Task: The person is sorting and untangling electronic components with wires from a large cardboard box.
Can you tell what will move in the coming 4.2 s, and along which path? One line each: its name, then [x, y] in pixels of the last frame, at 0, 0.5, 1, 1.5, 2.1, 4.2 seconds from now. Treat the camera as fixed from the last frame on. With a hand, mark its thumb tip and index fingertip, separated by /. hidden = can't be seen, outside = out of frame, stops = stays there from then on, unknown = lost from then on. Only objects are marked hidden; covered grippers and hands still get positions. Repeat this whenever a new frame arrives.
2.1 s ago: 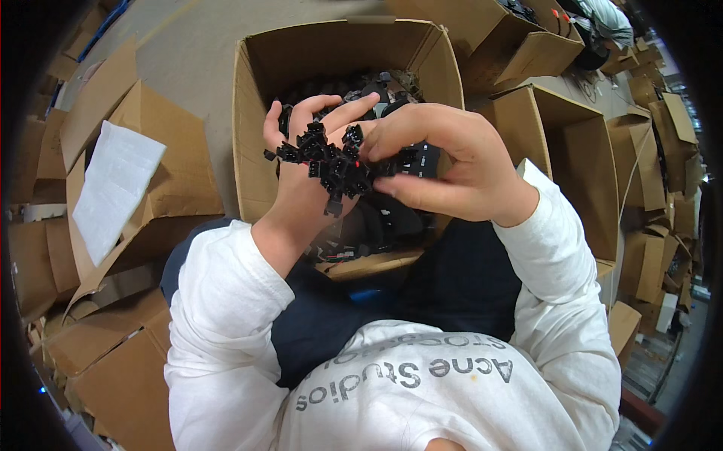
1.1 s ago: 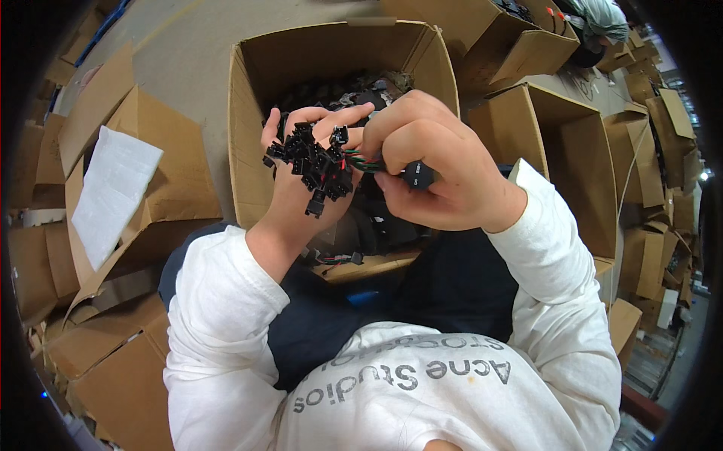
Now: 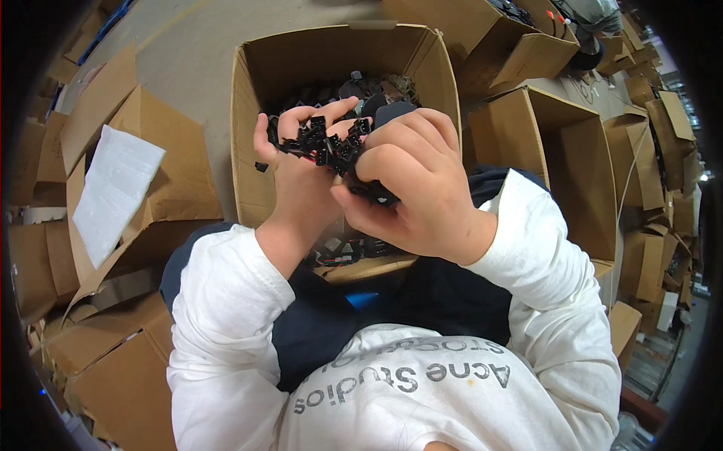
bundle of black wired panels: [345, 156] [349, 172] [353, 173] [347, 174] [356, 175] [470, 120]
left hand: [353, 151]/[367, 126] [359, 157]/[370, 133] [366, 159]/[371, 137] [364, 160]/[365, 141] [359, 153]/[365, 132] [339, 197]/[328, 194]
right hand: [355, 188]/[365, 176] [369, 197]/[357, 161] [363, 198]/[366, 173] [362, 200]/[385, 186] [351, 198]/[351, 158] [474, 45]/[470, 72]

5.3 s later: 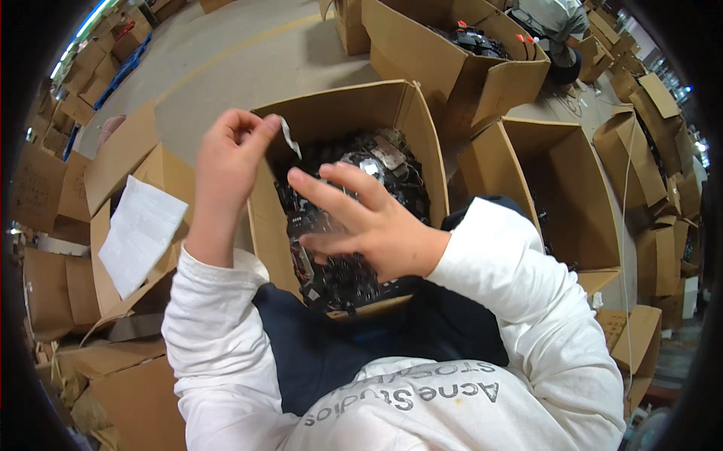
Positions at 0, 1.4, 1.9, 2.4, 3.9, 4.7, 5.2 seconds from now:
bundle of black wired panels: [345, 242] [391, 142] [399, 155] [401, 222] [355, 332] [349, 321] [355, 324]
thin white tie strip: [289, 138] [381, 154] [339, 129] [352, 169] hidden [344, 293] hidden
left hand: [284, 126]/[275, 134] [383, 203]/[387, 226] [307, 145]/[301, 149] [339, 179]/[333, 180] [349, 328]/[348, 332] [338, 304]/[339, 296] [348, 309]/[348, 301]
right hand: [343, 253]/[316, 244] [374, 103]/[388, 106] [377, 119]/[373, 111] [377, 201]/[349, 183] [364, 322]/[358, 317] [353, 305]/[356, 299] [366, 311]/[366, 309]

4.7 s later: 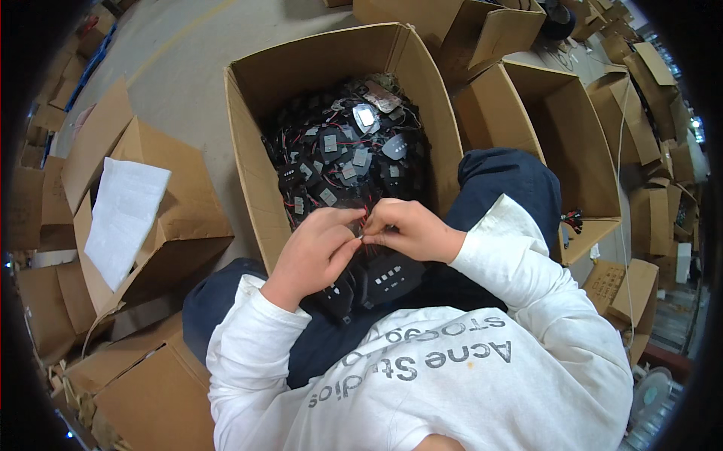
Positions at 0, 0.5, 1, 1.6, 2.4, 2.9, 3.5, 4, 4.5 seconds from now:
thin white tie strip: [361, 233] hidden hidden hidden hidden hidden hidden [372, 255] [370, 254]
left hand: [356, 247]/[357, 237] [367, 252]/[364, 245] [366, 243]/[370, 241] [365, 251]/[370, 244] [358, 258]/[359, 247] [362, 257]/[357, 250] [366, 255]/[357, 254] [363, 261]/[359, 253] [363, 263]/[362, 253]
right hand: [372, 247]/[376, 239] [387, 253]/[389, 249] [384, 259]/[387, 255] [381, 262]/[384, 260] [381, 263]/[379, 257] stops

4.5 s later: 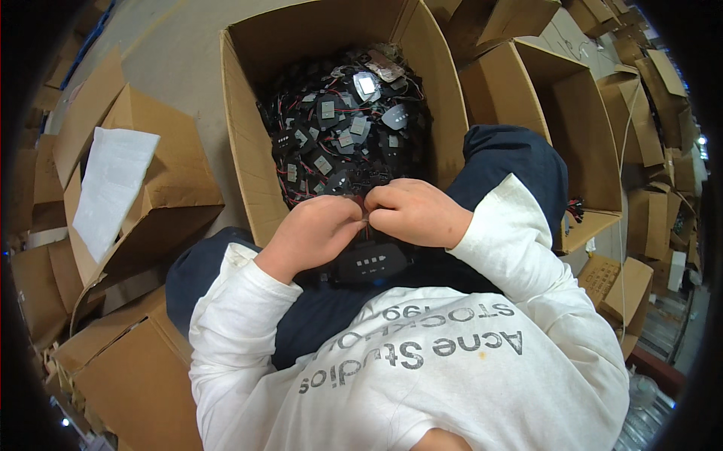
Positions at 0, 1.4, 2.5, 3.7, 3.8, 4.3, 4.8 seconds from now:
bundle of black wired panels: [368, 239] [371, 238] [364, 233] [337, 238] [334, 237] [326, 238] [327, 247]
left hand: [357, 229]/[357, 218] [362, 229]/[357, 219] [334, 221]/[324, 222] [347, 220]/[350, 209] [346, 223]/[351, 212] [351, 227]/[346, 224] [351, 225]/[355, 211]
right hand: [381, 226]/[378, 218] [382, 239]/[386, 233] [391, 209]/[404, 213] [365, 234]/[360, 228] [367, 234]/[359, 228] [368, 226]/[365, 220] [370, 241]/[371, 237]

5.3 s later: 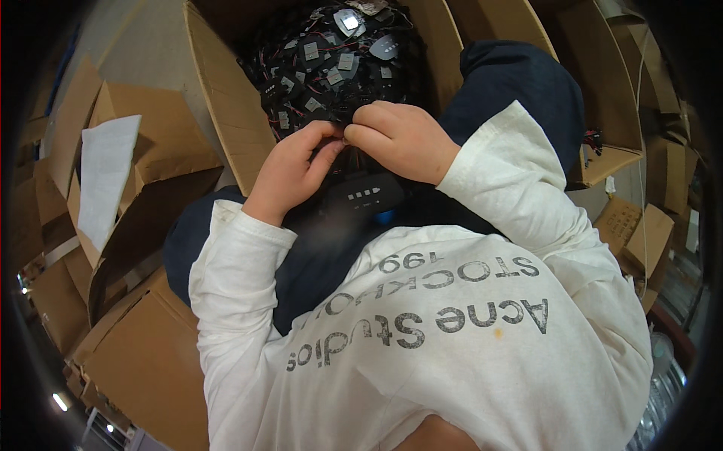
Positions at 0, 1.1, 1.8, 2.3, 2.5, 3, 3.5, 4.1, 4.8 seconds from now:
bundle of black wired panels: [356, 175] [358, 165] [590, 73] [563, 65] stops
small bunch of black wired panels: hidden hidden hidden hidden hidden hidden hidden [306, 18] outside
left hand: [334, 145]/[337, 132] [337, 159]/[341, 150] [332, 168]/[329, 163] [339, 200]/[328, 190] [335, 212]/[331, 209] [311, 121]/[311, 138] [300, 144]/[297, 155] [312, 40]/[313, 34] [333, 139]/[325, 119]
right hand: [363, 148]/[350, 137] [355, 150]/[359, 130] [613, 77]/[607, 77] [415, 164]/[407, 120] [423, 176]/[425, 175] [408, 37]/[423, 37] outside [300, 43]/[321, 41] outside

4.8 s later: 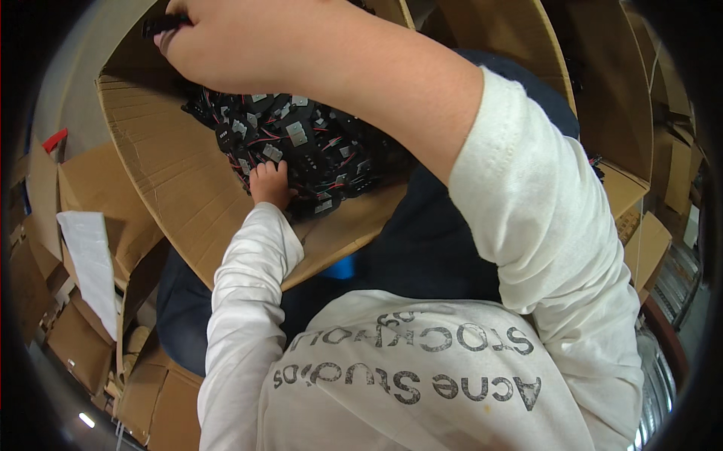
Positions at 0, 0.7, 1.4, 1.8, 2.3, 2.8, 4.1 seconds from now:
small bunch of black wired panels: [186, 45] [207, 194] [218, 236] [232, 201] [222, 182] [240, 222] [208, 94]
left hand: [297, 189]/[285, 166] [208, 225]/[215, 213] [207, 231]/[214, 190] [187, 187]/[210, 166] [217, 212]/[190, 157] [223, 228]/[199, 169] [320, 199]/[321, 176]
right hand: [190, 20]/[200, 37] [267, 191]/[305, 154] [240, 228]/[220, 221] [231, 191]/[218, 173] [200, 176]/[209, 159] [234, 234]/[201, 222] [141, 132]/[130, 123]

